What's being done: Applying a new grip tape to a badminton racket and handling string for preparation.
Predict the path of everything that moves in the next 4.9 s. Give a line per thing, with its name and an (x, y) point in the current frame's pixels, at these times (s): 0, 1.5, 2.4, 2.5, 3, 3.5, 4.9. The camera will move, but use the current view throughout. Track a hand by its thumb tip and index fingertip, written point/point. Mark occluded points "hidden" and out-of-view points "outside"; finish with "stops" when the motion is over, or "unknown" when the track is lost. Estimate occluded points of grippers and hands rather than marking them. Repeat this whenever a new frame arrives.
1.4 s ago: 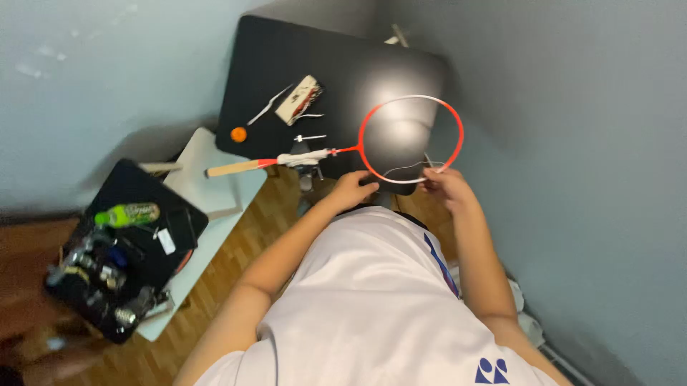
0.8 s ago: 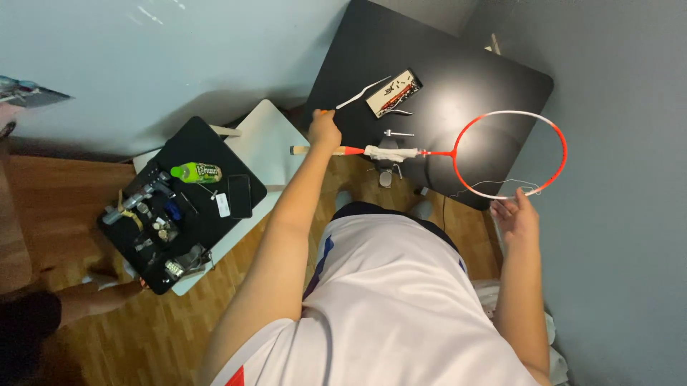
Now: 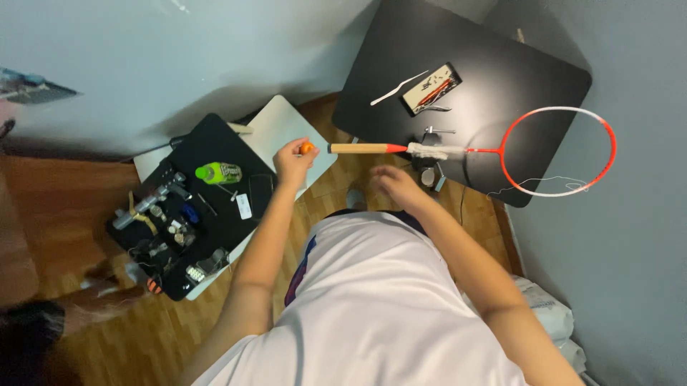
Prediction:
small orange and black rubber grip cap: (307, 148) (324, 150) (327, 149) (326, 151) (328, 151) (327, 151) (348, 143)
left hand: (318, 151)/(309, 139) (326, 158)/(326, 144) (330, 159)/(330, 144) (330, 160)/(330, 145) (335, 161)/(333, 144) (330, 161)/(330, 146) (342, 146)/(352, 142)
right hand: (378, 178)/(371, 172) (349, 156)/(357, 152) (346, 157)/(357, 155) (349, 159)/(356, 155) (350, 158)/(357, 155) (345, 159)/(356, 155) (346, 159)/(347, 134)

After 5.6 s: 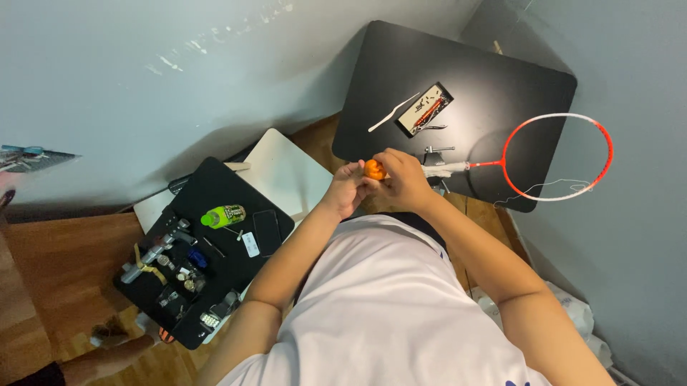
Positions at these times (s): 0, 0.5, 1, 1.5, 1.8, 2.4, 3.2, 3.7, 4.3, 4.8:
small orange and black rubber grip cap: (374, 169) (382, 172) (388, 176) (392, 179) (395, 171) (406, 183) (411, 187) (404, 177) (402, 172) (390, 165)
left hand: (360, 163)/(372, 168) (382, 182)/(385, 157) (387, 185)/(389, 164) (387, 183)/(390, 166) (388, 178)/(390, 161) (408, 198)/(402, 177) (410, 201)/(403, 182) (399, 190)/(395, 174) (403, 193)/(397, 167) (381, 169)/(383, 163)
right hand: (366, 183)/(374, 161) (379, 185)/(383, 164) (390, 186)/(388, 169) (389, 188)/(398, 178) (392, 186)/(399, 172) (399, 206)/(416, 186) (406, 207)/(413, 189) (400, 191)/(405, 172) (396, 186)/(409, 175) (380, 174)/(389, 175)

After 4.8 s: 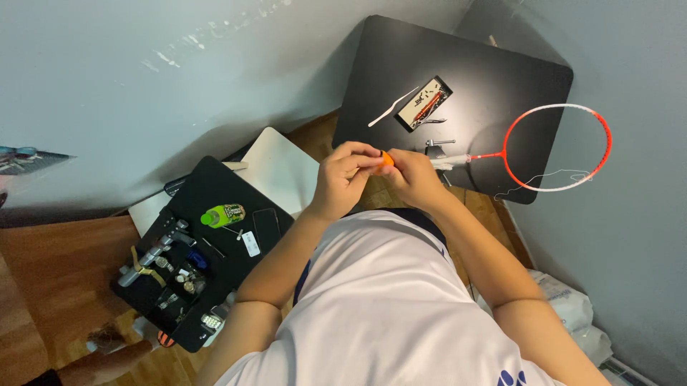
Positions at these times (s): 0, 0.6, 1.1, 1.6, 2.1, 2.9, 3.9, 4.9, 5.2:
small orange and black rubber grip cap: (386, 160) (339, 158) (324, 165) (330, 168) (328, 174) stops
left hand: (377, 165)/(379, 158) (345, 174)/(338, 152) (328, 173)/(327, 159) (328, 175)/(326, 159) (324, 178)/(325, 166) (324, 178)/(324, 170) (330, 178)/(326, 164) (327, 180)/(331, 161) (331, 181)/(333, 160)
right hand: (376, 169)/(386, 170) (339, 163)/(348, 164) (325, 155)/(332, 169) (334, 167)/(330, 163) (334, 165)/(335, 168) (333, 174)/(338, 169) (363, 179)/(371, 167) (370, 177)/(374, 162) (366, 175)/(366, 157)

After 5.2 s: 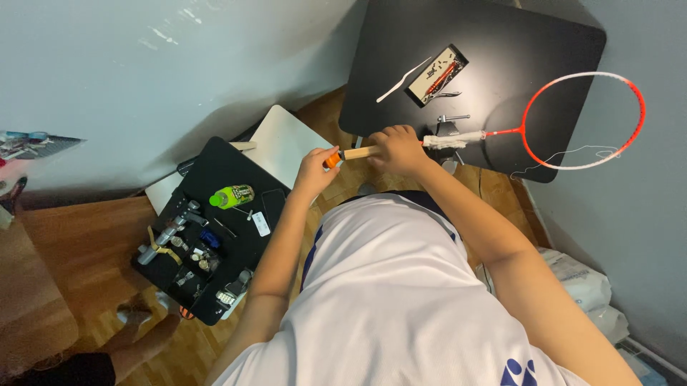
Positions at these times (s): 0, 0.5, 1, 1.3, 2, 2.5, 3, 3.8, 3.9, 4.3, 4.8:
small orange and black rubber grip cap: (333, 161) (337, 156) (380, 156) (381, 157) (383, 170) (387, 182) (394, 191) (393, 184) (397, 186) (394, 180) (390, 165)
left hand: (337, 169)/(338, 146) (348, 170)/(342, 143) (361, 167)/(369, 146) (380, 172)/(373, 154) (381, 177)/(368, 166) (383, 186)/(378, 175) (392, 205)/(380, 186) (390, 189)/(399, 159) (390, 189)/(402, 170) (387, 187)/(385, 169) (386, 176)/(380, 159)
right hand: (372, 161)/(372, 142) (356, 159)/(350, 148) (382, 143)/(380, 144) (383, 143)/(382, 145) (391, 156)/(384, 156) (401, 181)/(392, 168) (407, 180)/(404, 173) (412, 191)/(409, 172) (415, 188)/(417, 172) (401, 205)/(394, 163) (394, 176)/(395, 153)

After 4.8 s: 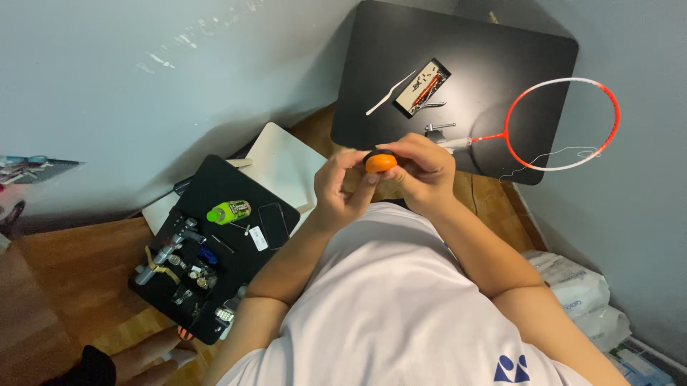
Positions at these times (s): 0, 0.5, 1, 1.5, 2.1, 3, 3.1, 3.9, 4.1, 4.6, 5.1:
small orange and black rubber grip cap: (380, 162) (382, 160) (381, 179) (362, 191) (332, 160) (330, 167) (327, 164) (331, 160) stops
left hand: (377, 172)/(369, 156) (377, 170)/(371, 152) (377, 193)/(371, 174) (357, 204)/(353, 189) (333, 169)/(327, 159) (319, 161)/(330, 163) (317, 159)/(325, 160) (339, 168)/(336, 152) (341, 168)/(339, 152) (341, 169)/(341, 152) (335, 166)/(335, 150)
right hand: (384, 172)/(384, 150) (383, 170)/(396, 156) (378, 190)/(396, 179) (361, 204)/(374, 189) (335, 164)/(328, 156) (330, 159)/(332, 171) (328, 157)/(329, 162) (380, 151)/(393, 151) stops

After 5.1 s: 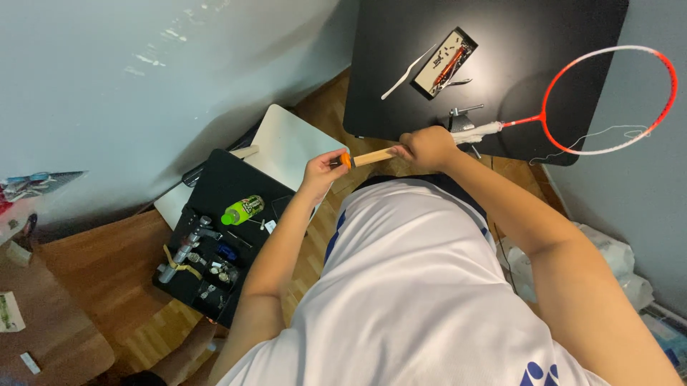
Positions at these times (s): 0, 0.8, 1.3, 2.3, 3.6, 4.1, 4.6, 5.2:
small orange and black rubber grip cap: (343, 161) (348, 162) (341, 167) (337, 164) (336, 168) (338, 167) (330, 172) (339, 165)
left hand: (345, 166)/(345, 148) (354, 169)/(354, 153) (353, 169)/(349, 152) (337, 171)/(344, 158) (330, 171)/(340, 160) (332, 176)/(341, 163) (325, 175)/(334, 165) (332, 172)/(332, 167)
right hand: (391, 152)/(409, 150) (384, 153)/(410, 156) (333, 166)/(363, 174) (329, 164)/(356, 182) (332, 176)/(364, 172) (329, 180)/(353, 174) (328, 171)/(342, 171) (337, 170)/(349, 170)

